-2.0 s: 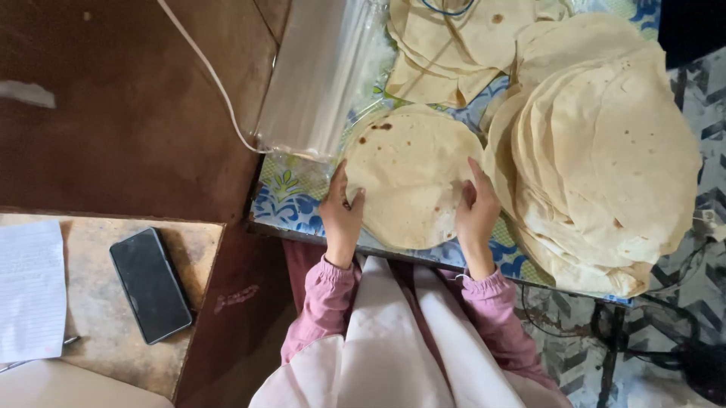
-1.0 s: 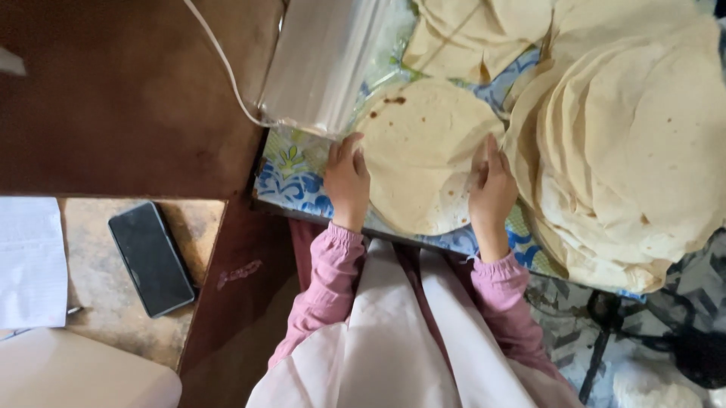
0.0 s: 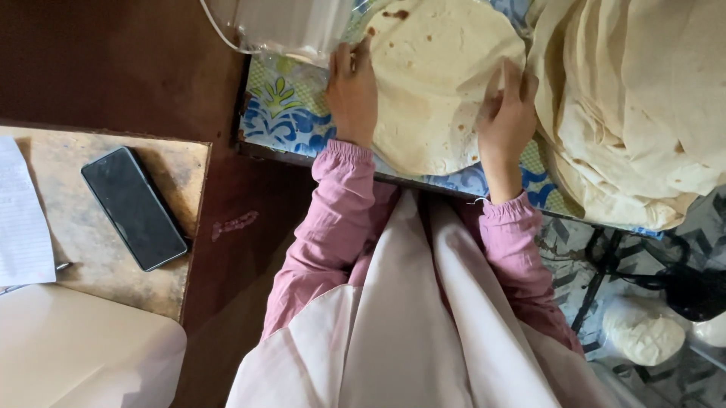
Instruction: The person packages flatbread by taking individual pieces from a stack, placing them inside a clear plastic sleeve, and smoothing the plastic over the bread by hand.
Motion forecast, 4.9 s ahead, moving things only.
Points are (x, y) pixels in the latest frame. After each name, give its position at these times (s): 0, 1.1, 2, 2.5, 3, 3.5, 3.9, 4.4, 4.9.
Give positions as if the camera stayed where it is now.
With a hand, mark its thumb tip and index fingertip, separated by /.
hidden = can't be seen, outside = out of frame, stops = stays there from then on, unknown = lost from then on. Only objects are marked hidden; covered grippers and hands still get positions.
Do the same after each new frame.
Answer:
clear plastic sheet: hidden hidden outside (524, 83) (481, 112) (465, 110) (458, 103) (459, 95) (451, 84)
left hand: (363, 60)/(365, 37) (427, 107)/(408, 39) (419, 65)/(423, 42) (436, 103)/(373, 16) (393, 66)/(389, 69) (363, 76)/(360, 62) (354, 83)/(353, 62) (359, 97)/(343, 83) (350, 95)/(347, 86)
right hand: (497, 95)/(509, 58) (435, 93)/(452, 48) (428, 5)/outside (464, 148)/(435, 133) (528, 85)/(539, 93) (523, 103)/(526, 94) (514, 113)/(533, 83) (504, 114)/(528, 82) (490, 126)/(528, 83)

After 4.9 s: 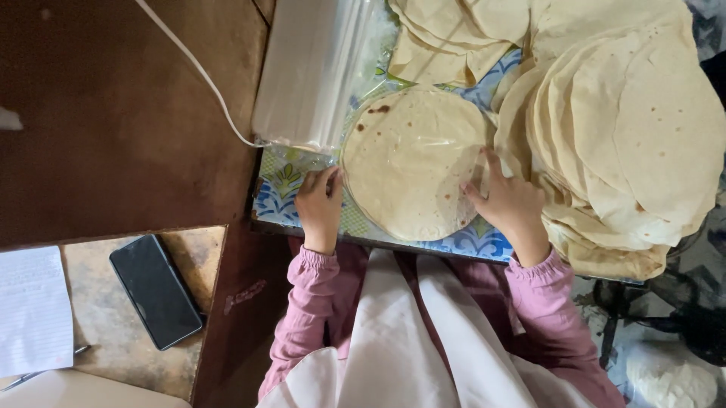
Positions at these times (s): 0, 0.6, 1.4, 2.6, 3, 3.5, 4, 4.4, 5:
clear plastic sheet: (414, 164) (413, 162) (425, 156) (404, 180) stops
pale round flatbread: (672, 127) (672, 127) (672, 127) (672, 127) (672, 127) (672, 127) (654, 144) (661, 133) (716, 172)
left hand: (339, 175)/(335, 168) (340, 177)/(334, 168) (363, 122)/(363, 99) (400, 252)/(399, 240) (399, 249)/(395, 239) (406, 245)/(399, 223) (407, 241)/(400, 228) (400, 236)/(391, 231) (393, 236)/(383, 236)
right hand: (464, 185)/(490, 146) (462, 189)/(492, 146) (432, 174)/(432, 133) (405, 113)/(415, 73) (423, 103)/(421, 75) (609, 120)/(654, 89) (624, 95)/(644, 75) (687, 119)/(681, 102) outside

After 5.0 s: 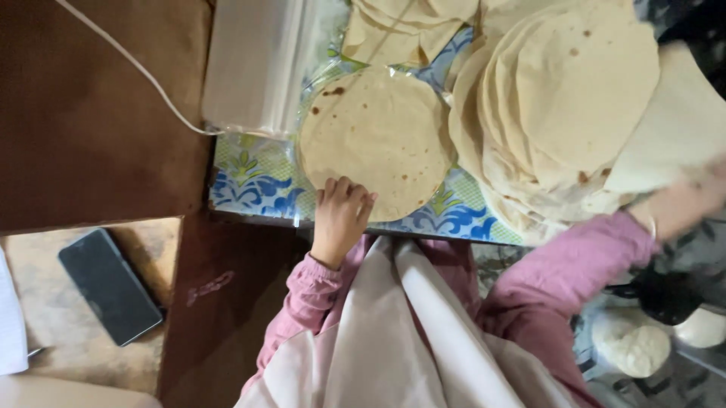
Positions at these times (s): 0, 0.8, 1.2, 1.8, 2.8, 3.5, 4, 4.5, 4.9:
pale round flatbread: (678, 130) (422, 217) (390, 146) (380, 138) stops
clear plastic sheet: hidden hidden hidden hidden (261, 67) (302, 49) (345, 67) (387, 136) (382, 150)
left hand: (374, 198)/(364, 199) (338, 206)/(321, 192) (333, 145)/(319, 137) (338, 145)/(325, 126) (269, 111)/(240, 81) (346, 104)/(330, 61) (315, 85)/(309, 58) (287, 68)/(285, 34) (351, 179)/(347, 144)
right hand: (698, 172)/(717, 158) (527, 192)/(497, 197) (443, 139)/(443, 116) (422, 139)/(431, 111) (367, 168)/(364, 132) (338, 76)/(333, 66) (356, 73)/(350, 72) (439, 166)/(434, 162) (433, 180)/(455, 152)

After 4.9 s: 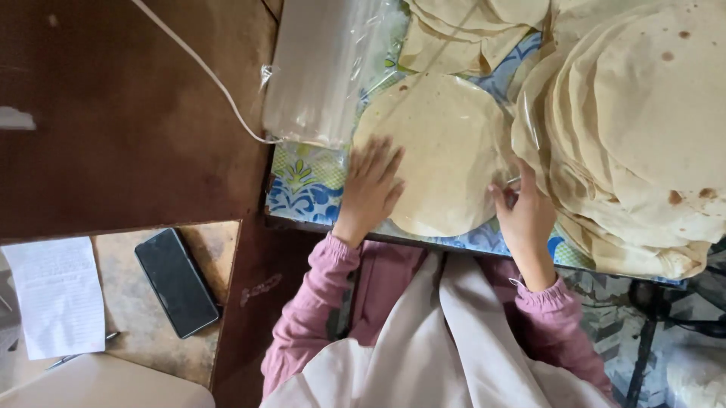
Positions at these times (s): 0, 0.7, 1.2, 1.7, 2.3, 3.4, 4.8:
clear plastic sheet: (437, 156) (441, 156) (438, 157) (434, 155) (439, 140) (419, 187) (419, 187)
left hand: (405, 186)/(403, 151) (368, 204)/(363, 193) (360, 186)/(351, 180) (350, 183)/(343, 185) (423, 127)/(404, 94) (412, 131)/(390, 92) (403, 209)/(368, 165)
right hand: (492, 187)/(517, 158) (505, 185)/(504, 161) (498, 186)/(495, 161) (496, 189)/(493, 161) (454, 129)/(467, 99) (477, 110)/(499, 73) (455, 177)/(475, 127)

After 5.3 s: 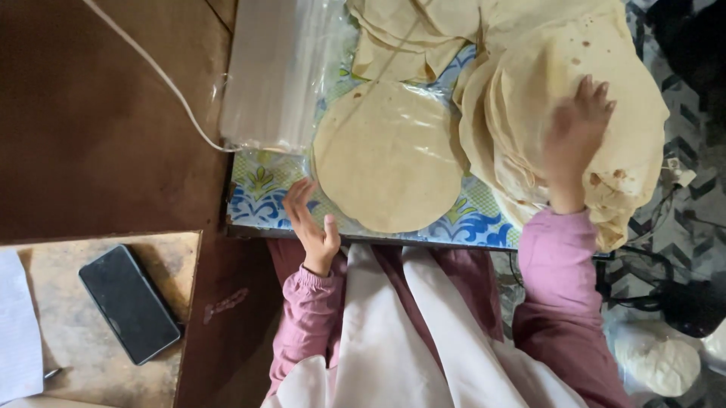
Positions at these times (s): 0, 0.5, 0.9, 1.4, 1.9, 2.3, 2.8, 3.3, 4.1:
flatbread with small brown dots: (596, 102) (681, 147) (465, 300) (463, 253) (464, 211) (487, 256) (498, 240) (621, 240) (581, 113)
flatbread with large toasted patches: hidden hidden hidden (412, 291) (456, 265) (457, 248) (469, 261) (430, 218) (384, 276)
left hand: (331, 210)/(311, 183) (344, 208)/(333, 192) (440, 334)/(453, 269) (397, 293)/(399, 242) (432, 267)/(417, 235) (429, 253)/(455, 240) (459, 263)/(473, 265) (339, 216)/(374, 205) (367, 295)/(358, 267)
right hand: (563, 108)/(578, 84) (702, 192)/(703, 180) (546, 293)/(536, 266) (576, 216)/(561, 229) (520, 230)/(511, 221) (544, 227)/(515, 224) (540, 243)/(513, 229) (590, 243)/(569, 235) (435, 265)/(410, 240)

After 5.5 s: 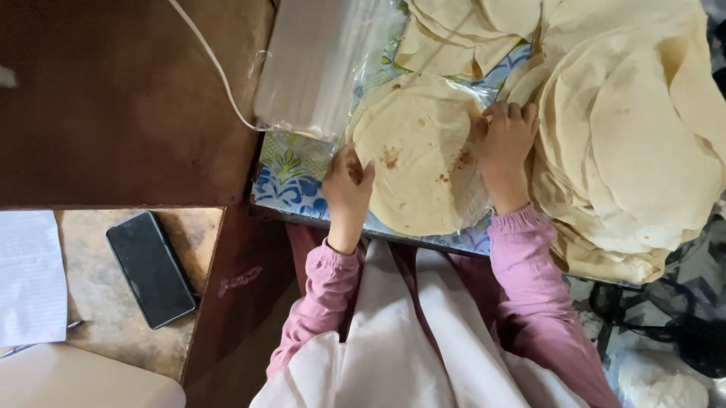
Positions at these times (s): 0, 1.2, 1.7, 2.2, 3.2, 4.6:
flatbread with small brown dots: (660, 134) (660, 134) (660, 134) (660, 134) (468, 229) (422, 146)
flatbread with large toasted patches: (417, 155) (423, 140) (417, 146) hidden hidden hidden
left hand: (371, 166)/(351, 144) (371, 174)/(367, 163) (389, 189)/(385, 170) (392, 190)/(384, 171) (455, 283)/(452, 215) (360, 150)/(351, 156)
right hand: (480, 119)/(487, 114) (496, 143)/(483, 125) (454, 151)/(443, 136) unknown

